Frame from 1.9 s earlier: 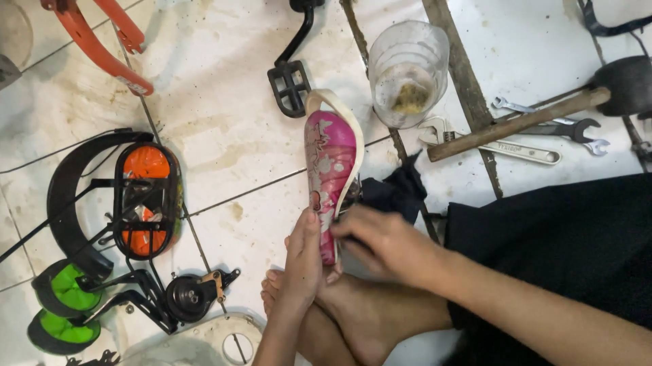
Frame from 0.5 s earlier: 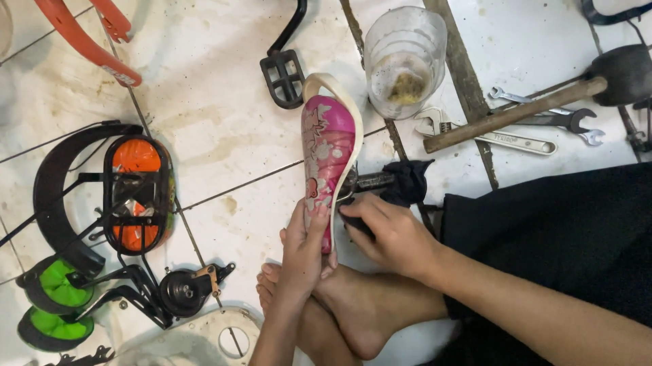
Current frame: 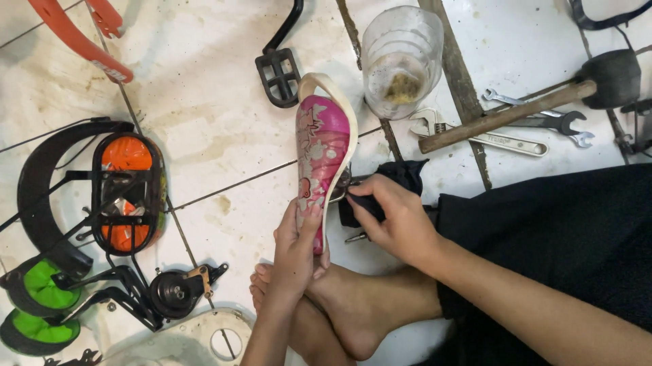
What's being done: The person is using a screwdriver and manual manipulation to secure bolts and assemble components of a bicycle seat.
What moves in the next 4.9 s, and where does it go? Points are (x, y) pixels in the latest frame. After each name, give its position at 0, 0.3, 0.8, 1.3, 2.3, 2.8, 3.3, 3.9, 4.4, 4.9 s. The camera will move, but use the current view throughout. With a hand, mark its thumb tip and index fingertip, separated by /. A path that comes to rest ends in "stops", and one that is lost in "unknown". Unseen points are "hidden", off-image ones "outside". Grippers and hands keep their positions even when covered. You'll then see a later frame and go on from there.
pink and white bicycle seat: (324, 155) (321, 151) (324, 150) (322, 146) (322, 142) (308, 145) (310, 136) (300, 135) (307, 139) (281, 181)
black cloth: (365, 206) (347, 230) (343, 236) (341, 227) (334, 226) (334, 208) (343, 191) (354, 168) (349, 177) (336, 191)
left hand: (312, 206)/(321, 195) (303, 201)/(319, 191) (298, 199)/(322, 205) (298, 206)/(311, 184) (309, 209)/(312, 185) (305, 205)/(311, 213) (311, 203)/(313, 208) (306, 201)/(309, 205) (296, 196)/(312, 202) (256, 225)/(268, 230)
right hand: (353, 201)/(352, 190) (332, 229)/(329, 224) (324, 259)/(321, 250) (326, 231)/(321, 223) (324, 241)/(319, 235) (326, 203)/(314, 193) (327, 187)/(317, 180) (346, 143)/(341, 131) (341, 156)/(338, 146) (324, 160)/(318, 152)

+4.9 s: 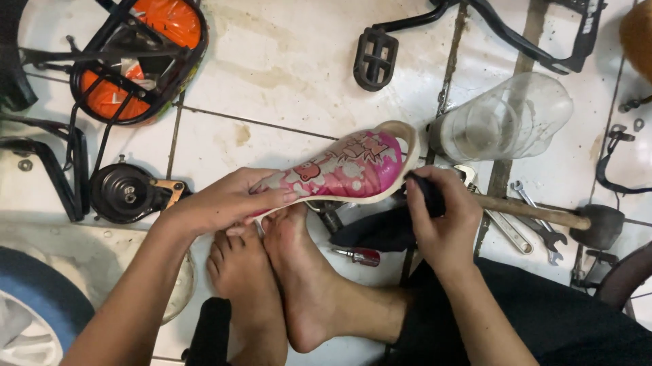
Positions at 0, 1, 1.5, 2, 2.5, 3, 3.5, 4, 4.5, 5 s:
pink and white bicycle seat: (341, 170) (356, 173) (354, 182) (355, 183) (358, 183) (358, 185) (360, 178) (353, 174) (348, 171) (349, 192)
black cloth: (407, 216) (399, 213) (403, 225) (408, 212) (417, 214) (417, 212) (430, 198) (415, 197) (411, 200) (387, 201)
left hand: (289, 198)/(286, 207) (360, 203)/(356, 144) (355, 206)/(364, 156) (356, 204)/(363, 158) (359, 207)/(369, 158) (359, 209)/(364, 160) (363, 190)/(353, 171) (343, 189)/(349, 133) (329, 190)/(341, 133) (336, 200)/(354, 154)
right hand: (412, 181)/(414, 172) (409, 187)/(415, 178) (385, 213)/(385, 204) (416, 181)/(418, 174) (435, 173)/(432, 166) (402, 194)/(404, 187) (420, 176)/(426, 169) (398, 182)/(405, 174) (401, 184)/(402, 178) (381, 188)/(379, 184)

